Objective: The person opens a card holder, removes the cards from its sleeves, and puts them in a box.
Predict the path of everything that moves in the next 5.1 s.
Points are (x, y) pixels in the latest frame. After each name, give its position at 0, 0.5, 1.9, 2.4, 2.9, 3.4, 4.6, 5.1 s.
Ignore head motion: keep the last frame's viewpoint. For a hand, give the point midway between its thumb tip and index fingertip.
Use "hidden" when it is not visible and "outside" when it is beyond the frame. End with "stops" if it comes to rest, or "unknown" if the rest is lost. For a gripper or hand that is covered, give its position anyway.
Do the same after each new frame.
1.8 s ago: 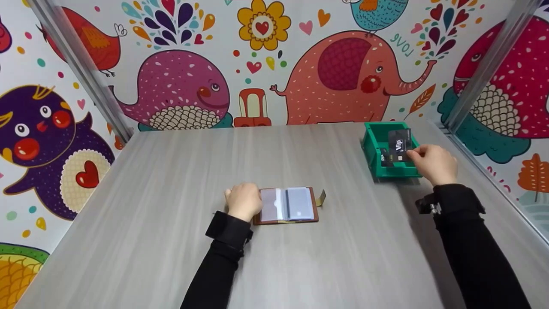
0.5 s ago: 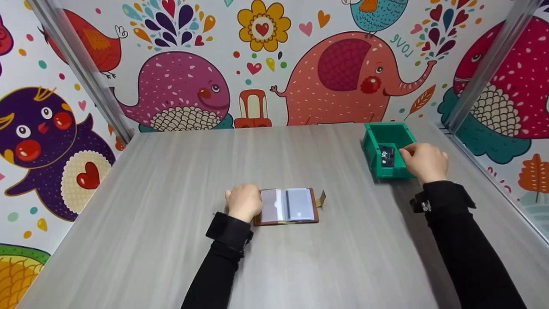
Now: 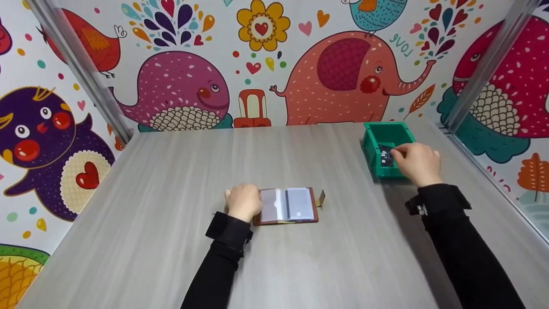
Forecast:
right hand: (390, 155) (370, 160) (312, 190) (306, 194) (306, 198) (305, 200) (299, 206) (298, 206)

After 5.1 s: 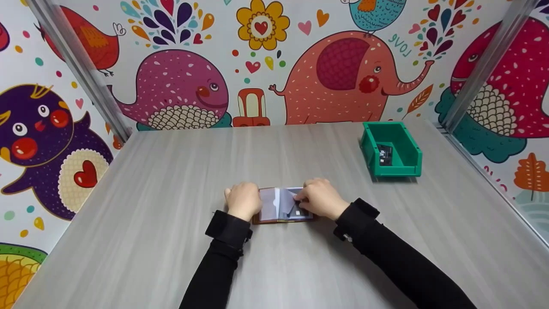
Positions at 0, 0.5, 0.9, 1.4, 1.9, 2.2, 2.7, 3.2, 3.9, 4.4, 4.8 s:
left hand: (255, 205) (262, 205) (278, 203) (293, 207) (292, 210) (291, 210) (288, 210) (285, 210) (279, 208) (273, 207) (266, 207)

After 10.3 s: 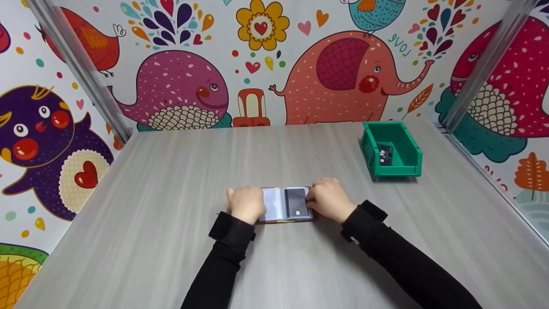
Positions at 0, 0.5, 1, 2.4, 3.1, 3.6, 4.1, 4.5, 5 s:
left hand: (258, 211) (262, 209) (274, 207) (282, 214) stops

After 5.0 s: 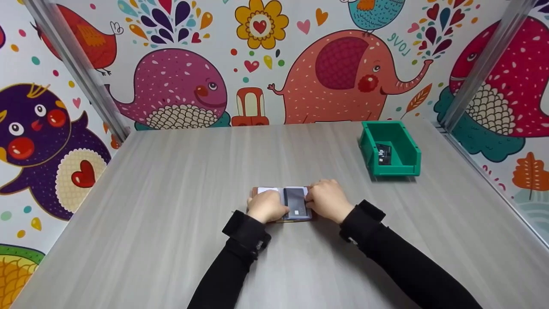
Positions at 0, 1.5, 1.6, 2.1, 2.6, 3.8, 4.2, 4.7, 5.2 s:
plain black chip card: (295, 202) (280, 201) (279, 200) (277, 196) (278, 188) (286, 178) (289, 179) (292, 181) (294, 184)
left hand: (284, 212) (270, 212) (269, 211) (266, 207) (265, 202) (270, 196) (275, 197) (277, 199) (280, 201)
right hand: (307, 208) (307, 209) (307, 209) (309, 210) (306, 208) (304, 188) (302, 190) (302, 192) (304, 195)

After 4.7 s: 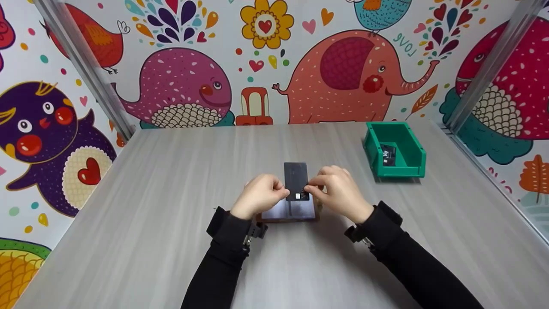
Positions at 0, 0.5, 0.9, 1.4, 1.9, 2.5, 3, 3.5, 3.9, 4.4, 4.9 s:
plain black chip card: (296, 181) (298, 184) (298, 185) (299, 184) (306, 180) (333, 167) (356, 157) (376, 151) (387, 148) (400, 144) (405, 144)
left hand: (281, 198) (284, 201) (285, 201) (286, 202) (284, 198) (265, 199) (261, 202) stops
right hand: (306, 192) (308, 195) (309, 196) (311, 197) (318, 192) (344, 179) (367, 169) (386, 162) (398, 157) (409, 154) (414, 155)

